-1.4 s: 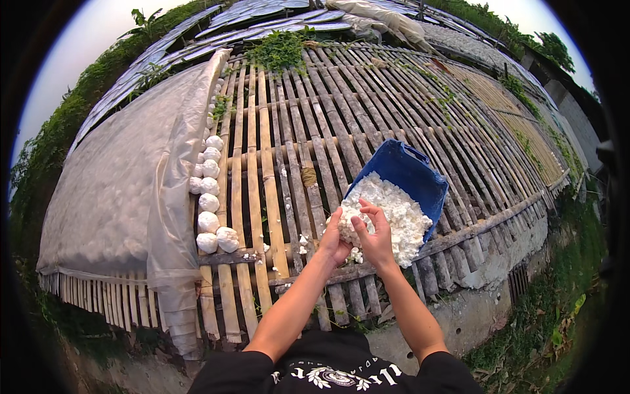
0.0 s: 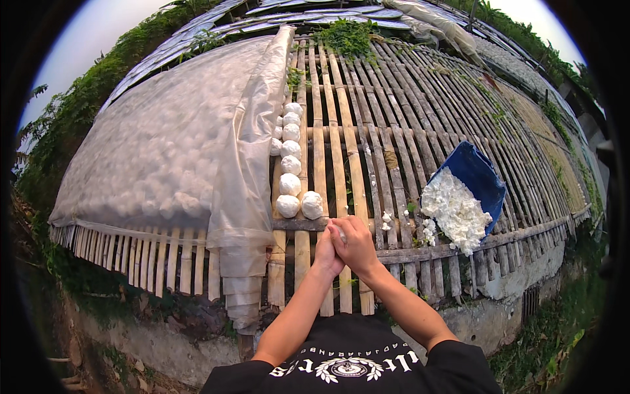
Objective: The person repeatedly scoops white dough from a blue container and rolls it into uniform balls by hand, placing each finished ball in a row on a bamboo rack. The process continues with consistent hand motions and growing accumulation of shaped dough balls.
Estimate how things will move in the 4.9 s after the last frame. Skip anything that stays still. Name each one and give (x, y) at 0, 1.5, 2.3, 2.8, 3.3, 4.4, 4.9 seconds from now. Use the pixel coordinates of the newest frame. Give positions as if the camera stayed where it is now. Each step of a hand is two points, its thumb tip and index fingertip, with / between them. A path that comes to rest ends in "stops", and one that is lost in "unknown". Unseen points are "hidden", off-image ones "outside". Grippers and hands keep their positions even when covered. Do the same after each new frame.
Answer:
left hand: (327, 221)/(343, 220) (322, 216)/(342, 216) (316, 218)/(341, 216) stops
right hand: (328, 231)/(333, 220) (327, 237)/(333, 219) (323, 235)/(326, 218) (321, 240)/(325, 216) (319, 242)/(323, 219) (322, 228)/(327, 220) (317, 237)/(321, 218)

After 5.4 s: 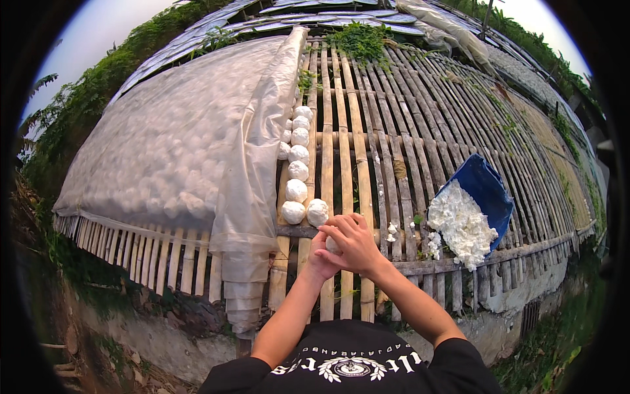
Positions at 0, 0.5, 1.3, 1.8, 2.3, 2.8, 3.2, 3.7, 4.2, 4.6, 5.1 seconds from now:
white dough ball: (334, 244) (334, 241) (330, 243) (329, 240) (329, 234) (315, 189) stops
white dough ball: hidden hidden hidden hidden hidden hidden hidden hidden (442, 200) (466, 192) (415, 232)
left hand: (322, 222)/(343, 220) (321, 225)/(345, 219) (322, 223)/(343, 223) (319, 226)/(337, 219) (312, 224)/(334, 214) (328, 228)/(344, 228) (337, 236)/(353, 239) (417, 261)/(425, 267) (420, 252)/(429, 257) (431, 229)/(437, 234) (406, 228)/(409, 227)
right hand: (324, 243)/(325, 227) (318, 244)/(327, 222) (318, 245)/(324, 233) (318, 244)/(323, 228) (326, 248)/(321, 228) (315, 200)/(310, 185) (349, 199)/(360, 181) (438, 220)/(453, 187) (434, 211)/(441, 190) (462, 195)/(468, 182) (417, 226)/(419, 214)

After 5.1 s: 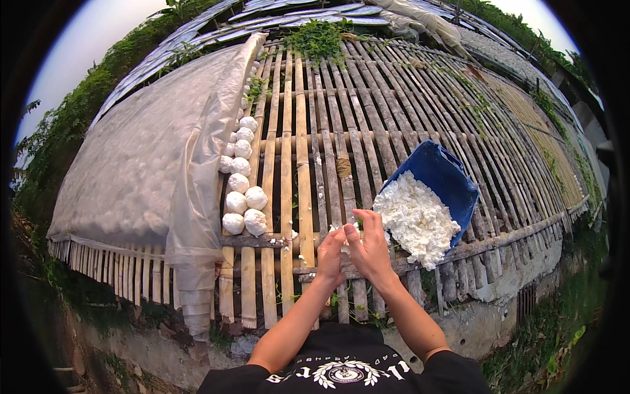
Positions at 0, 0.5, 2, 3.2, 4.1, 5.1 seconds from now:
white dough ball: (349, 234) (286, 248) (264, 256) (268, 240) (269, 240) (262, 247)
left hand: (341, 231)/(348, 229) (264, 234)/(289, 229) (258, 232)/(279, 234) (249, 233)/(270, 224) (254, 231)/(274, 225) (254, 229)/(277, 225)
right hand: (344, 229)/(352, 215) (275, 245)/(279, 228) (253, 256)/(253, 243) (256, 238)/(262, 232) (252, 243)/(258, 230) (248, 247)/(250, 233)

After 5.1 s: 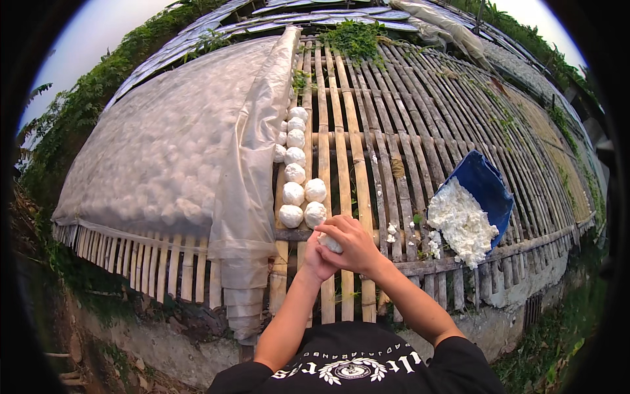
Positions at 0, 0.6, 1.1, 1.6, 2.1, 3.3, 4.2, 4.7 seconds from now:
white dough ball: (331, 242) (333, 239) (329, 240) (332, 230) (330, 230) (315, 169) stops
left hand: (315, 223)/(341, 220) (315, 228)/(337, 219) (313, 225)/(340, 218) (316, 224)/(340, 218) (310, 224)/(334, 214) (329, 236)/(352, 236) (418, 255)/(418, 253) (401, 252)/(402, 248)
right hand: (321, 241)/(324, 226) (317, 236)/(325, 228) (317, 239)/(324, 226) (320, 231)/(326, 219) (318, 233)/(327, 218) (342, 177)/(344, 166) (425, 220)/(434, 203) (413, 210)/(432, 191)

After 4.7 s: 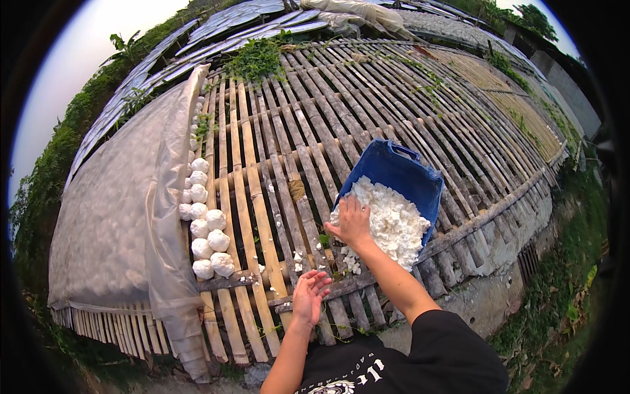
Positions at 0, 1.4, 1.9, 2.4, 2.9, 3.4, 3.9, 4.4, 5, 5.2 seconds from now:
white dough ball: hidden (387, 197) (377, 204) (321, 239) (268, 284) (246, 297) (237, 298) (233, 292) (228, 283) (232, 284)
left hand: (312, 278)/(315, 272) (356, 211)/(362, 214) (371, 198)/(372, 194) (305, 234)/(315, 227) (251, 277)/(265, 265) (231, 289)/(252, 277) (222, 289)/(244, 282) (220, 281)/(242, 273) (215, 275)/(236, 262) (220, 273)/(239, 263)
right hand: (327, 225)/(343, 200) (385, 179)/(385, 182) (379, 191)/(371, 195) (314, 238)/(318, 221) (255, 291)/(260, 269) (234, 304)/(234, 285) (222, 303)/(224, 293) (219, 297)/(220, 284) (216, 290)/(215, 278) (217, 289)/(217, 278)

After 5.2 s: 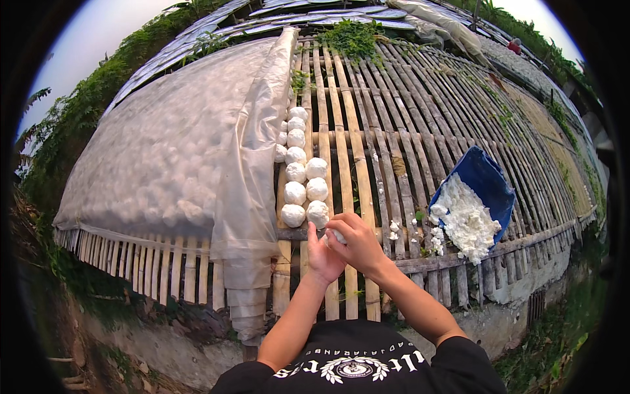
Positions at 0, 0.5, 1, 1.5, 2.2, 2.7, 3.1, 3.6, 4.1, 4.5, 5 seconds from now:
right hand: (326, 235)/(328, 224) (326, 237)/(330, 225) (321, 235)/(331, 218) (322, 233)/(329, 217) (319, 250)/(323, 228) (316, 244)/(324, 226) (317, 246)/(323, 227) (319, 236)/(325, 227) (322, 237)/(328, 217) (323, 232)/(327, 218) (324, 232)/(327, 223)

